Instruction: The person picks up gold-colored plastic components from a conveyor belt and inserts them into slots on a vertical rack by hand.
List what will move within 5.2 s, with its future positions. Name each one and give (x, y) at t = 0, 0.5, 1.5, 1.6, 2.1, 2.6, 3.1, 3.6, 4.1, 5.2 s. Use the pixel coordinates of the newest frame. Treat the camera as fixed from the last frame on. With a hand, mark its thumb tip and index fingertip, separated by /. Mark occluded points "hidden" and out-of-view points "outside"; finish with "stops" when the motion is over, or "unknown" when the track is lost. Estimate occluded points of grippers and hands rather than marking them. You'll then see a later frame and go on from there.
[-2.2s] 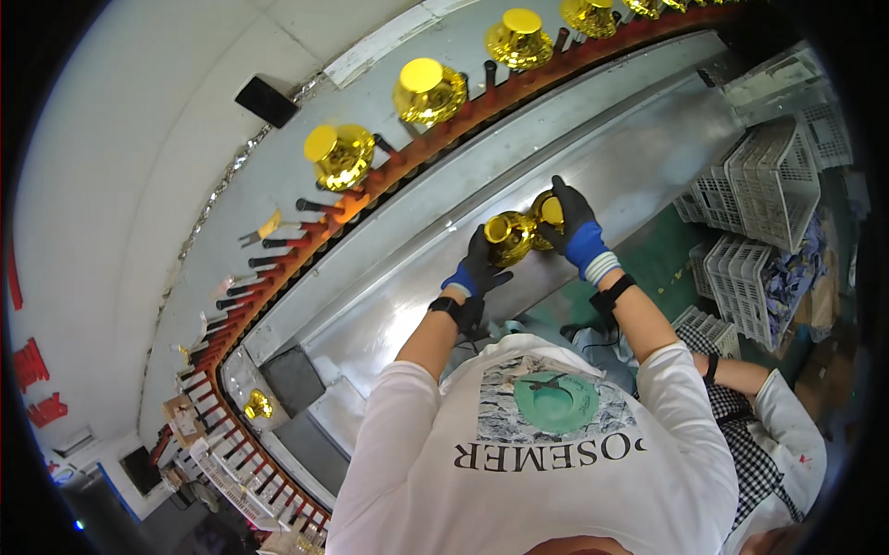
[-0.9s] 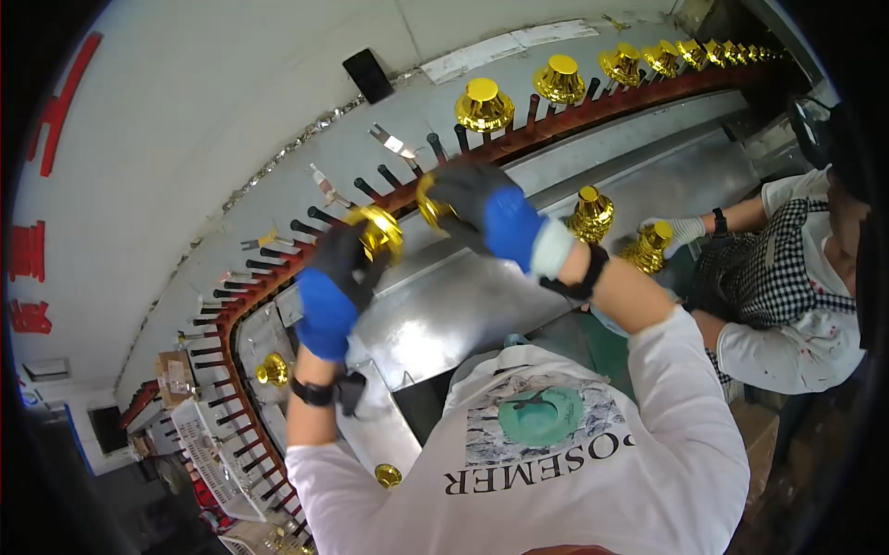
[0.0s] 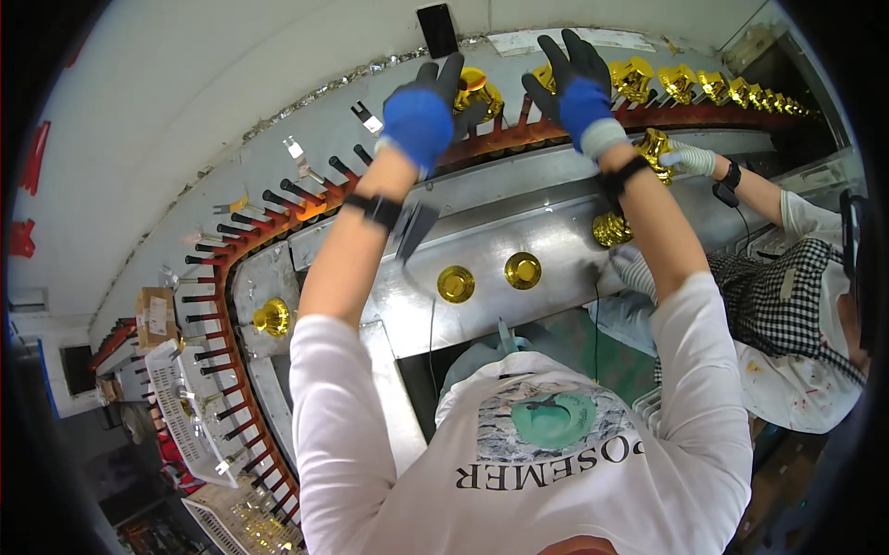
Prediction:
gold plastic cup: (475, 94) (473, 206) (505, 262) (505, 262) (505, 262) hidden hidden hidden hidden hidden
gold plastic cup: (547, 80) (513, 194) (577, 249) (577, 249) (577, 249) hidden hidden hidden hidden hidden
gold plastic cup: (631, 78) (631, 78) (631, 78) (542, 85) (531, 211) (597, 202) (597, 202) (597, 202) hidden hidden
gold plastic cup: (676, 82) (676, 82) (676, 82) (577, 75) (581, 197) (634, 204) (634, 204) (634, 204) hidden hidden
gold plastic cup: hidden (676, 78) (676, 78) (676, 78) (676, 78) (676, 78) (621, 79) (547, 89) (527, 246) hidden
gold plastic cup: hidden hidden (703, 80) (703, 80) (703, 80) (703, 80) (703, 80) (554, 81) (575, 244) hidden
gold plastic cup: hidden hidden hidden hidden hidden hidden (641, 81) (641, 81) (641, 81) (525, 245)
gold plastic cup: hidden hidden hidden hidden hidden hidden (682, 84) (682, 84) (682, 84) (598, 229)
left hand: (489, 107)/(463, 64) (469, 217)/(463, 184) (554, 85)/(534, 41) (544, 85)/(524, 49) (510, 230)/(505, 202) (525, 243)/(512, 205) (553, 78)/(540, 37) (497, 113)/(489, 87) (520, 256)/(510, 235) (519, 245)/(512, 224)
right hand: (534, 79)/(545, 42) (518, 205)/(516, 172) (585, 72)/(596, 41) (573, 67)/(581, 40) (570, 205)/(569, 175) (580, 237)/(583, 204) (565, 78)/(572, 47) (535, 96)/(530, 67) (574, 249)/(573, 225) (582, 236)/(581, 209)

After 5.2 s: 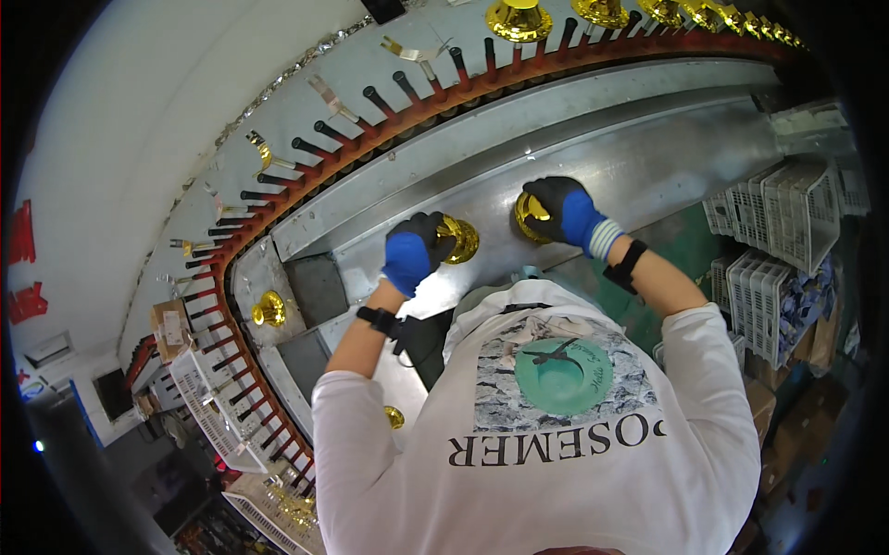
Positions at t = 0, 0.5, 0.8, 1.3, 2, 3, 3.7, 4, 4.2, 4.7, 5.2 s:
gold plastic cup: (518, 17) (518, 17) (423, 62) (455, 239) (450, 245) hidden hidden hidden hidden hidden hidden
gold plastic cup: (600, 8) (600, 8) (487, 27) (532, 217) (543, 225) hidden hidden hidden hidden hidden hidden
gold plastic cup: hidden hidden hidden (675, 5) (675, 5) (675, 5) (441, 58) (439, 228) (452, 231) (443, 242) (443, 242)
gold plastic cup: hidden hidden hidden hidden (688, 11) (688, 11) (520, 19) (538, 205) (534, 217) (554, 233) (554, 233)
gold plastic cup: hidden hidden hidden hidden hidden hidden (564, 4) (564, 4) (564, 4) (564, 4) (499, 55)
gold plastic cup: hidden hidden hidden hidden hidden hidden (669, 3) (669, 3) (669, 3) (669, 3) (566, 48)
left hand: (452, 234)/(443, 212) (479, 114)/(452, 55) (438, 42)/(419, 22) (457, 236)/(445, 212) (472, 44)/(448, 1) (462, 229)/(448, 178) (450, 67)/(432, 38) (443, 227)/(434, 197) (453, 235)/(441, 202) (524, 46)/outside (521, 58)/(496, 36)
right hand: (527, 213)/(524, 182) (539, 81)/(558, 23) (480, 21)/outside (529, 218)/(523, 188) (528, 12)/outside (539, 202)/(535, 157) (522, 36)/(520, 2) (541, 207)/(531, 170) (535, 228)/(526, 195) (571, 4)/outside (587, 57)/(596, 20)

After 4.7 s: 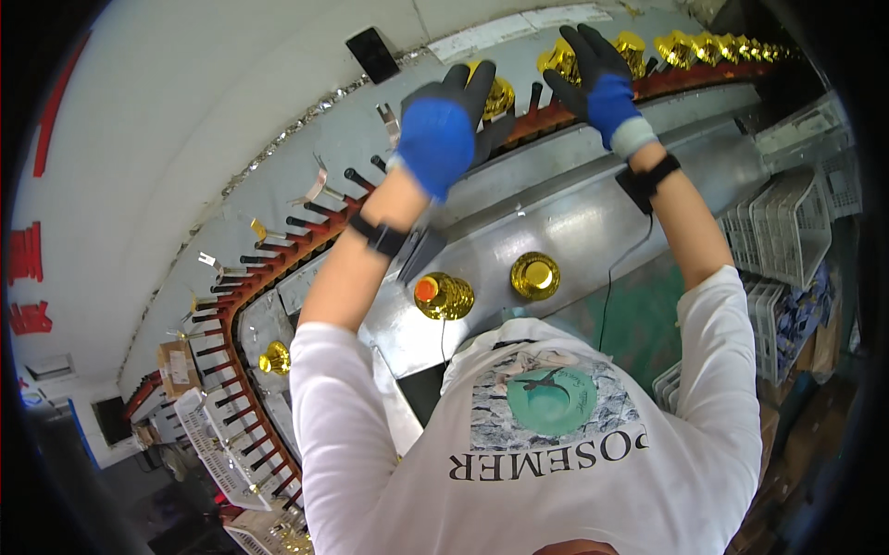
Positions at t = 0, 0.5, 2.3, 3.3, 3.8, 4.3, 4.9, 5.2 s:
gold plastic cup: (489, 94) (485, 130) hidden hidden hidden hidden hidden hidden
gold plastic cup: (561, 62) (522, 137) hidden hidden hidden hidden hidden hidden
gold plastic cup: hidden hidden (355, 453) (389, 479) (398, 472) (401, 445) (416, 430) (422, 393)
gold plastic cup: (395, 453) (395, 453) (395, 453) (436, 351) (444, 322) (444, 322) (464, 286) (475, 277)
gold plastic cup: hidden hidden (531, 288) hidden hidden (537, 268) (559, 250) (559, 250)
left hand: (506, 120)/(487, 70) (503, 132)/(482, 112) (331, 448)/(340, 432) (359, 480)/(366, 461) (369, 476)/(375, 456) (379, 445)/(380, 427) (386, 424)/(397, 408) (392, 381)/(401, 367)
right hand: (547, 72)/(561, 30) (558, 126)/(565, 91) (476, 319)/(481, 295) (441, 335)/(432, 325) (501, 347)/(480, 305) (506, 291)/(493, 268) (461, 301)/(451, 272) (514, 263)/(514, 231)

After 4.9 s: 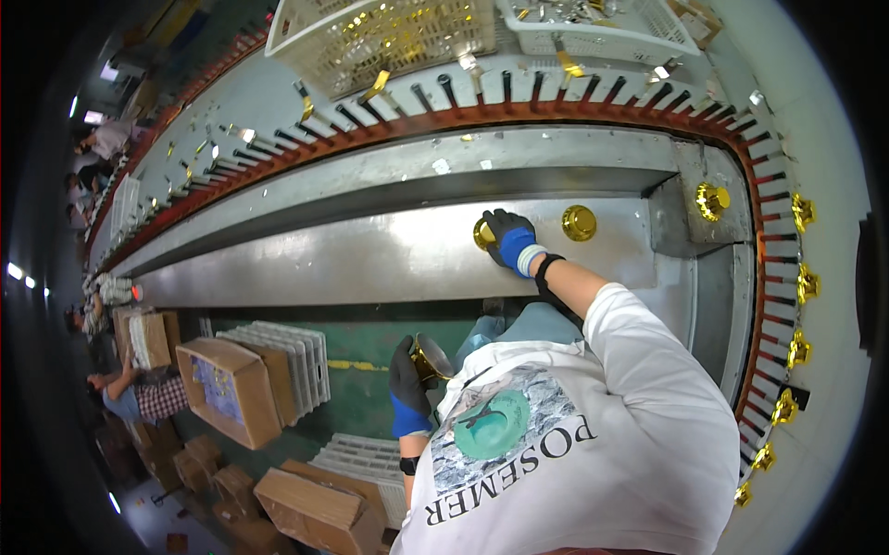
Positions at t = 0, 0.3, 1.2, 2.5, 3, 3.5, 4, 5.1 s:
gold plastic cup: (429, 361) (443, 321) (496, 249) (541, 213) (542, 214) (542, 214) (542, 214) hidden
gold plastic cup: (803, 211) (803, 211) (765, 107) (582, 208) (593, 218) (593, 218) (593, 218) hidden
gold plastic cup: hidden hidden hidden (733, 69) (733, 69) (702, 76) (671, 85) (550, 208)
gold plastic cup: hidden hidden hidden (760, 78) (760, 78) (737, 85) (709, 88) (599, 202)
left hand: (402, 348)/(412, 334) (418, 301)/(424, 291) (486, 222)/(482, 228) (542, 219)/(528, 182) (650, 131)/(650, 91) (715, 88)/(709, 57) (667, 78)/(656, 62) (547, 211)/(543, 187)
right hand: (490, 241)/(486, 211) (553, 212)/(559, 183) (758, 93)/(770, 96) (578, 219)/(581, 191) (728, 80)/(747, 66) (724, 73)/(733, 72) (693, 72)/(701, 61) (597, 212)/(597, 190)

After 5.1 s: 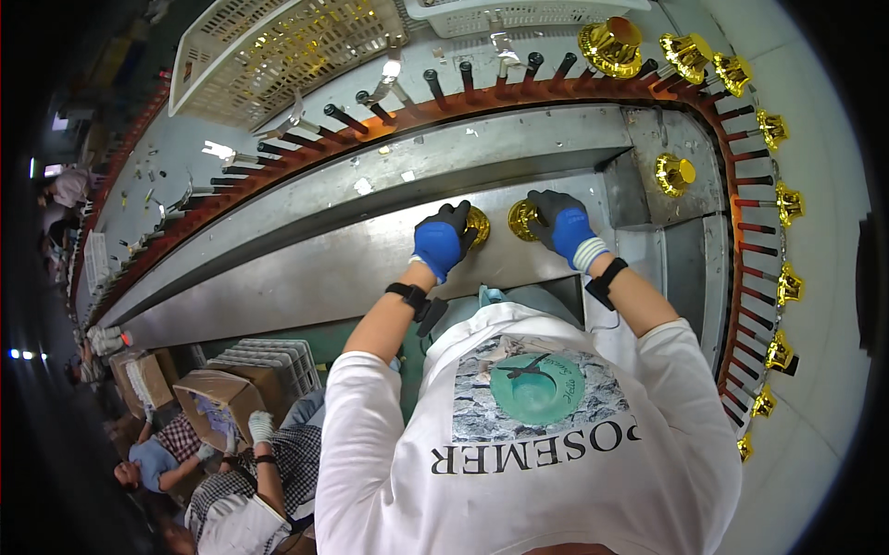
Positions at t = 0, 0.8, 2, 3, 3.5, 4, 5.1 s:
gold plastic cup: (525, 219) (536, 234) hidden hidden hidden hidden hidden
gold plastic cup: (611, 47) (524, 64) (466, 235) hidden hidden hidden hidden
gold plastic cup: (685, 57) (589, 52) (535, 229) hidden hidden hidden hidden
gold plastic cup: (732, 74) (732, 74) (581, 50) (512, 180) (486, 227) hidden hidden
gold plastic cup: (771, 129) (771, 129) (637, 56) (555, 224) (555, 224) hidden hidden
gold plastic cup: hidden (778, 135) (778, 135) (778, 135) (593, 61) (487, 224) (505, 228)
gold plastic cup: hidden hidden (760, 97) (760, 97) (650, 56) (539, 219) (573, 221)
gold plastic cup: hidden hidden hidden (759, 78) (759, 78) (759, 78) (586, 168)
gold plastic cup: hidden hidden hidden (787, 146) (787, 146) (787, 146) (627, 165)
left hand: (473, 228)/(465, 199) (541, 55)/(525, 21) (580, 49)/(568, 14) (533, 199)/(531, 143) (603, 57)/(589, 30) (486, 220)/(478, 191) (560, 169)/(565, 136)
right hand: (532, 220)/(530, 192) (590, 35)/(595, 8) (624, 39)/(635, 17) (602, 145)/(623, 105) (647, 36)/(656, 18) (542, 222)/(540, 194) (621, 169)/(630, 135)

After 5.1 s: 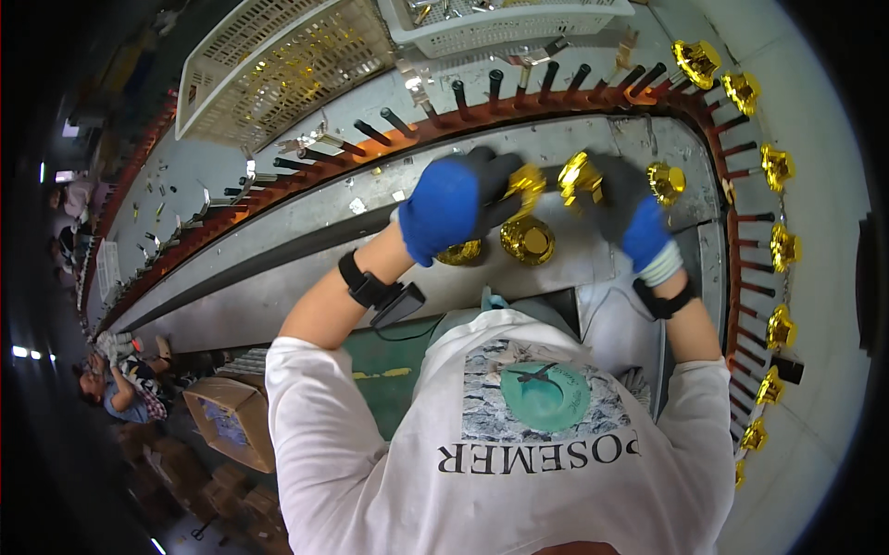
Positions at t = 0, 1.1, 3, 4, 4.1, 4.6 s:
gold plastic cup: (522, 190) (466, 243) hidden hidden hidden hidden
gold plastic cup: (579, 180) (541, 239) hidden hidden hidden hidden
gold plastic cup: (697, 62) (618, 56) hidden hidden hidden hidden
gold plastic cup: (742, 92) (665, 58) hidden hidden hidden hidden
left hand: (513, 190)/(517, 157) (626, 55)/(612, 18) (220, 399)/(215, 382) (123, 373)/(125, 367) (118, 351)/(120, 345) (106, 324)/(108, 317)
right hand: (582, 184)/(589, 148) (657, 29)/(666, 16) (251, 481)/(253, 474) (135, 406)/(140, 402) (127, 387)/(128, 381) (113, 359)/(114, 358)

